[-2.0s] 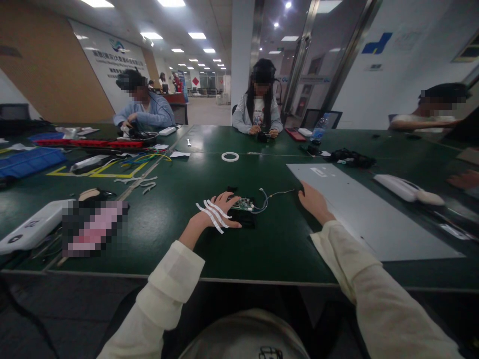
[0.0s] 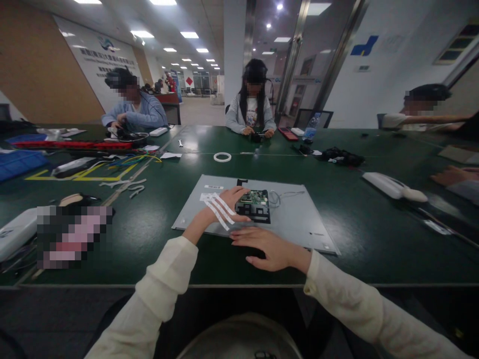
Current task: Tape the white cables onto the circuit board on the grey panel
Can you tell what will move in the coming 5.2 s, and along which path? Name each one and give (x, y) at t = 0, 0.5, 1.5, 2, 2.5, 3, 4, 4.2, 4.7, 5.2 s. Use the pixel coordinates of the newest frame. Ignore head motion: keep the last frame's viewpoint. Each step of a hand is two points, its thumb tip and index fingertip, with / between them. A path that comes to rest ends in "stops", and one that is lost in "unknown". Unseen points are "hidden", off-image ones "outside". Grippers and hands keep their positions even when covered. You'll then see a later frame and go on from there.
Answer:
grey flat panel: (254, 210) (239, 210) stops
circuit board in black frame with cables: (253, 204) (249, 205) (245, 206) (240, 203) (239, 203) (238, 203) stops
white tape strip: (216, 214) (214, 215) (213, 217) (211, 215) (211, 215) (210, 214) (208, 212) (210, 214) (212, 213) (206, 210)
white tape strip: (222, 210) (220, 211) (218, 213) (216, 211) (217, 211) (215, 209) (211, 206) (214, 207) (215, 208) (209, 205)
white tape strip: (225, 205) (223, 206) (221, 208) (219, 206) (220, 207) (217, 205) (212, 200) (214, 202) (213, 202) (209, 199)
left hand: (249, 220)/(250, 191) (245, 219)/(244, 193) (244, 221)/(238, 189) (241, 217)/(235, 186) (241, 217)/(234, 186) unknown
right hand: (248, 262)/(230, 245) (246, 260)/(230, 249) (281, 201)/(285, 190) (275, 197)/(278, 185) (263, 193)/(258, 185) (274, 192)/(268, 184) (263, 188)/(257, 182) (241, 193)/(239, 196) (226, 207)/(228, 213) (224, 214)/(224, 218)

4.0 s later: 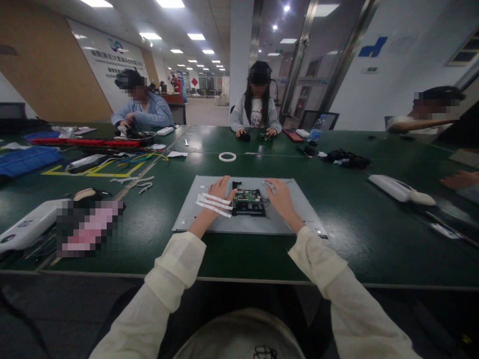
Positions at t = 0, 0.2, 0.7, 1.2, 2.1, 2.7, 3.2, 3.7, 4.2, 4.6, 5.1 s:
white tape strip: (214, 209) (216, 211) (218, 211) (212, 207) (238, 180) (245, 185) (238, 194) (234, 202) (235, 199) (233, 197) (236, 200)
white tape strip: (216, 203) (219, 205) (221, 206) (215, 202) (209, 199) (209, 199) (209, 198) (211, 197) (210, 199) (207, 196) (212, 200)
white tape strip: (218, 198) (219, 200) (219, 200) (215, 197) (208, 194) (208, 194) (207, 194) (209, 193) (208, 195) (205, 193) (210, 195)
left hand: (234, 190)/(229, 177) (235, 191)/(233, 178) (233, 193)/(233, 181) (227, 186)/(222, 177) (219, 185)/(214, 176) (221, 183)/(219, 176) (228, 185)/(228, 182) (227, 188)/(227, 190) (223, 183)/(224, 186) (223, 178)/(224, 182) (228, 186)/(228, 190)
right hand: (268, 187)/(262, 182) (247, 192)/(245, 195) (232, 205)/(234, 211) (230, 211)/(230, 215) (254, 191)/(251, 197) (254, 191)/(252, 196) (246, 201)/(244, 205) (244, 218)/(240, 216) (244, 216)/(243, 216) (247, 201)/(244, 194) (243, 208)/(239, 199)

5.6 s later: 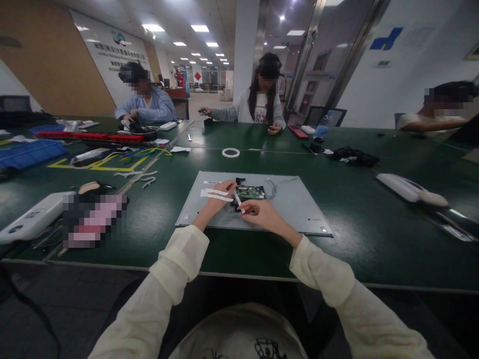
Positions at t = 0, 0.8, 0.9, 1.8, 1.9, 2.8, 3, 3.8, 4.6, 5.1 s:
right hand: (243, 216)/(238, 211) (246, 216)/(242, 217) (246, 216)/(242, 217) (245, 215)/(240, 216) (245, 216)/(241, 216) (245, 218)/(240, 218) (245, 218)/(240, 219) (244, 221)/(240, 223) (245, 217)/(242, 215) (246, 215)/(243, 216)

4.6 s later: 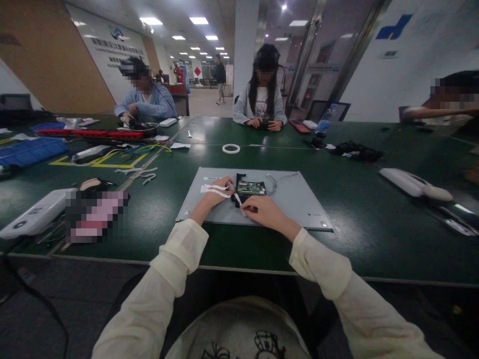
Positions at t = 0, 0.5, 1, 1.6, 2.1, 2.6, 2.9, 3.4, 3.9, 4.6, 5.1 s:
white tape strip: (239, 200) (239, 202) (233, 192) stops
white tape strip: (216, 191) (217, 193) (226, 199) (224, 198) (237, 212) (236, 208) (234, 206) (246, 215) stops
white tape strip: (216, 186) (219, 188) (229, 193) (263, 190) (265, 201) (266, 195) (267, 194) (265, 201) stops
left hand: (233, 191)/(234, 186) (228, 187)/(228, 182) (239, 184)/(241, 183) (236, 181)/(238, 179) (260, 201)/(265, 200) (258, 198)/(263, 197) (260, 197)/(255, 201) (260, 205)/(257, 210) (261, 206)/(257, 210) stops
right hand: (245, 212)/(241, 211) (246, 210)/(243, 211) (241, 201)/(244, 207) (276, 189)/(282, 197) (269, 195)/(280, 202) (272, 194)/(275, 200) (274, 192)/(277, 198) (269, 195)/(274, 198) (269, 198)/(273, 202) (272, 200)/(275, 199) (273, 199)/(276, 200)

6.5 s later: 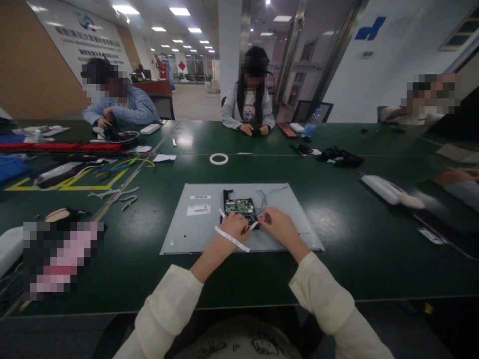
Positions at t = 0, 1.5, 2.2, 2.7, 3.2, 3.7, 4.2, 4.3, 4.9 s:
white tape strip: (232, 239) (215, 223) (225, 196) (226, 196) (226, 198) (223, 199) (216, 204) stops
white tape strip: (254, 225) (250, 281) stops
left hand: (248, 232)/(244, 233) (230, 201)/(227, 204) (221, 195)/(222, 196) (219, 196)/(220, 192) (220, 197)/(215, 192) (213, 198)/(208, 192) (203, 199)/(203, 193) (198, 198)/(200, 192) (199, 196)/(201, 189)
right hand: (260, 219)/(265, 221) (228, 227)/(229, 235) (232, 194)/(234, 200) (231, 196)/(234, 200) (233, 197)/(237, 192) (240, 194)/(236, 192) (207, 252)/(198, 231) (210, 261)/(200, 236) (209, 249)/(201, 239)

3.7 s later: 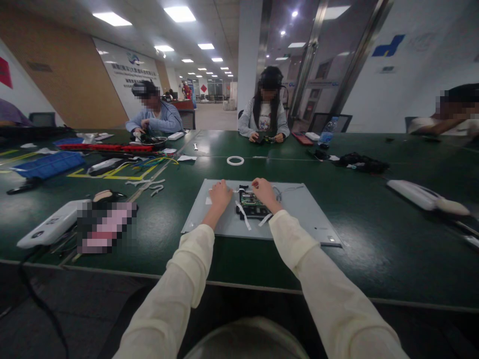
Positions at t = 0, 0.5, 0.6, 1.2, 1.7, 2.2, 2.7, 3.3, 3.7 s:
grey flat panel: (257, 209) (257, 209) (257, 210) (260, 208) (294, 205) (343, 217) (362, 224) (367, 221) (362, 219)
left hand: (230, 189)/(225, 185) (221, 189)/(221, 185) (217, 188)/(218, 183) (218, 185)/(219, 180) (219, 187)/(221, 184) (225, 190)/(227, 187) (228, 192)/(229, 190) stops
right hand: (256, 188)/(252, 186) (225, 229)/(218, 210) (228, 238)/(219, 216) (226, 228)/(219, 221) (242, 200)/(239, 193) (284, 188)/(282, 185) (300, 191)/(301, 187) (313, 191)/(326, 191) (316, 193)/(328, 189)

